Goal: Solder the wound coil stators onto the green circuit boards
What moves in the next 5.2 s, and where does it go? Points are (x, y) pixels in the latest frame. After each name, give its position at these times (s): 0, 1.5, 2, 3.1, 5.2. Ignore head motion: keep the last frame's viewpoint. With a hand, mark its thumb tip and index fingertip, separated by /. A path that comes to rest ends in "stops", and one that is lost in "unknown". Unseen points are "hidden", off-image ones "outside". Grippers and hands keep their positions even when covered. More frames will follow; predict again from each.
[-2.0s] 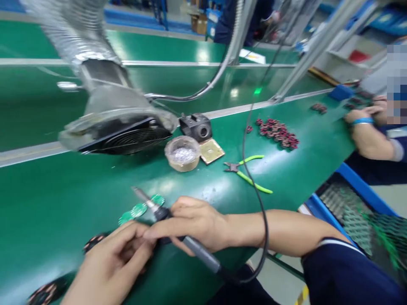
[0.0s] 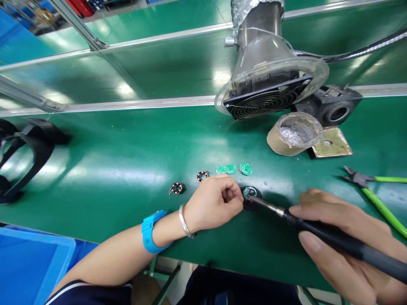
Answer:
soldering iron: (331, 237) (287, 212) (285, 220) (331, 239) hidden
coil stator with green circuit board: (251, 194) (249, 194) (248, 194) (252, 194) (265, 201)
left hand: (236, 201)/(239, 204) (250, 203)/(243, 204) (248, 201)/(243, 202) (238, 202)/(241, 204) (255, 204)/(255, 204)
right hand: (304, 225)/(292, 215) (261, 198)/(256, 191) (265, 204)/(253, 201) (305, 228)/(287, 211) unknown

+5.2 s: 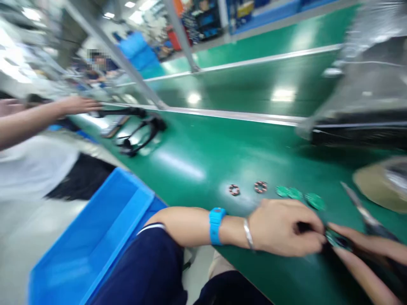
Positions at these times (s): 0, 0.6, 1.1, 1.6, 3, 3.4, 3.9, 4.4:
soldering iron: hidden hidden (366, 250) (371, 263) (382, 272) (366, 271) (376, 270) (389, 286)
coil stator with green circuit board: (337, 241) (316, 232) (320, 229) (307, 278) (306, 272) stops
copper wound coil stator: (261, 187) (261, 187) (261, 187) (261, 187) (317, 234) (310, 230) (316, 233) (314, 238)
round green circuit board: (283, 192) (283, 192) (283, 192) (283, 192) (283, 192) (283, 192) (280, 188) (323, 238)
left hand: (321, 238)/(320, 238) (314, 237)/(319, 228) (314, 231)/(308, 232) (299, 287)/(305, 275) (309, 243)/(316, 246) (319, 242)/(297, 234) (280, 191)/(281, 184) (314, 233)/(322, 238)

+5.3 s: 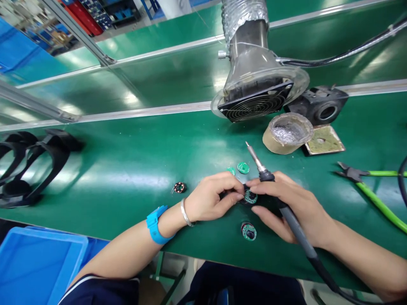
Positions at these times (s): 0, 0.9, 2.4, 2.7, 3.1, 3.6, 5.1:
soldering iron: (282, 208) (280, 219) (309, 242) (300, 214) (277, 209) stops
left hand: (241, 195)/(242, 197) (240, 195)/(241, 196) (239, 192)/(239, 194) (239, 193)/(240, 195) (244, 201)/(246, 201) (249, 196)/(244, 196) (247, 202)/(243, 201)
right hand: (256, 207)/(252, 190) (260, 204)/(248, 201) (288, 227)/(274, 218) (286, 206)/(275, 187) (259, 197)/(246, 189) stops

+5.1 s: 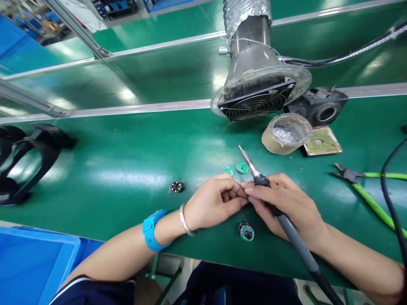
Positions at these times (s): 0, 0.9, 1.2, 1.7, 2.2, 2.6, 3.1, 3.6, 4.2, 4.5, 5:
soldering iron: (278, 213) (281, 215) (299, 215) (313, 230) (309, 230) (316, 232) (289, 208) (281, 210) (277, 217) (294, 216) (310, 229)
left hand: (246, 202)/(241, 201) (241, 198)/(238, 197) (241, 196)/(238, 197) (240, 197)/(239, 198) (237, 196)/(238, 198) (236, 196)/(237, 198) (243, 210)/(243, 191) (246, 204)/(247, 188) (238, 197)/(238, 199) (234, 197)/(238, 200) (234, 198)/(238, 200)
right hand: (258, 198)/(246, 191) (264, 203)/(250, 194) (272, 200)/(262, 183) (290, 221)/(278, 216) (286, 220)/(275, 213) (295, 223)/(281, 213) (263, 195)/(255, 189) (257, 198)/(251, 191) (259, 202)/(247, 198) (269, 201)/(256, 188) (288, 220)/(274, 213)

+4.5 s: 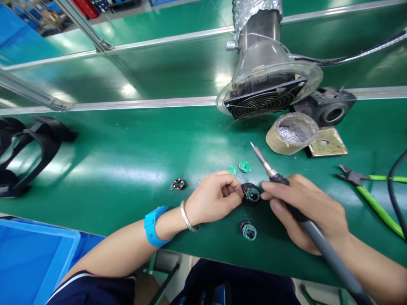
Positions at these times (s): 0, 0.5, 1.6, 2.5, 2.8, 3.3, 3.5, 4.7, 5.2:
soldering iron: (300, 217) (317, 230) (327, 234) (305, 212) (286, 212) (290, 210) (282, 210) (281, 207) (267, 181)
copper wound coil stator: (252, 196) (251, 195) (251, 195) (252, 196) (251, 195) (255, 197) (250, 196) (241, 226) (241, 226)
copper wound coil stator: (179, 184) (179, 184) (179, 184) (179, 184) (179, 184) (179, 184) (179, 184) (179, 184) (215, 189)
round green circuit board: (252, 194) (252, 193) (252, 194) (253, 194) (252, 193) (255, 195) (250, 195) (241, 225) (241, 225)
left hand: (237, 196)/(240, 199) (237, 197)/(240, 199) (237, 196)/(240, 199) (238, 196)/(241, 199) (240, 197)/(241, 198) (246, 197)/(248, 193) (244, 201)/(249, 191) (187, 191)/(187, 173) unknown
right hand: (274, 201)/(262, 188) (294, 220)/(279, 213) (302, 223)/(288, 214) (277, 197)/(270, 185) (260, 201)/(256, 190) (261, 205)/(260, 193) (257, 203)/(252, 191) (270, 199)/(255, 192) (257, 187)/(249, 176)

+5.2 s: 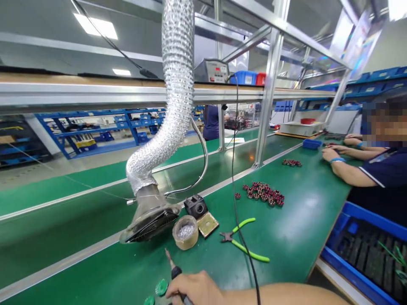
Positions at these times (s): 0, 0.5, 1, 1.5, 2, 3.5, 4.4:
soldering iron: (181, 288) (188, 299) (189, 300) outside outside (185, 302) outside
right hand: (174, 304)/(165, 296) outside/(169, 300) outside/(169, 303) outside outside outside outside

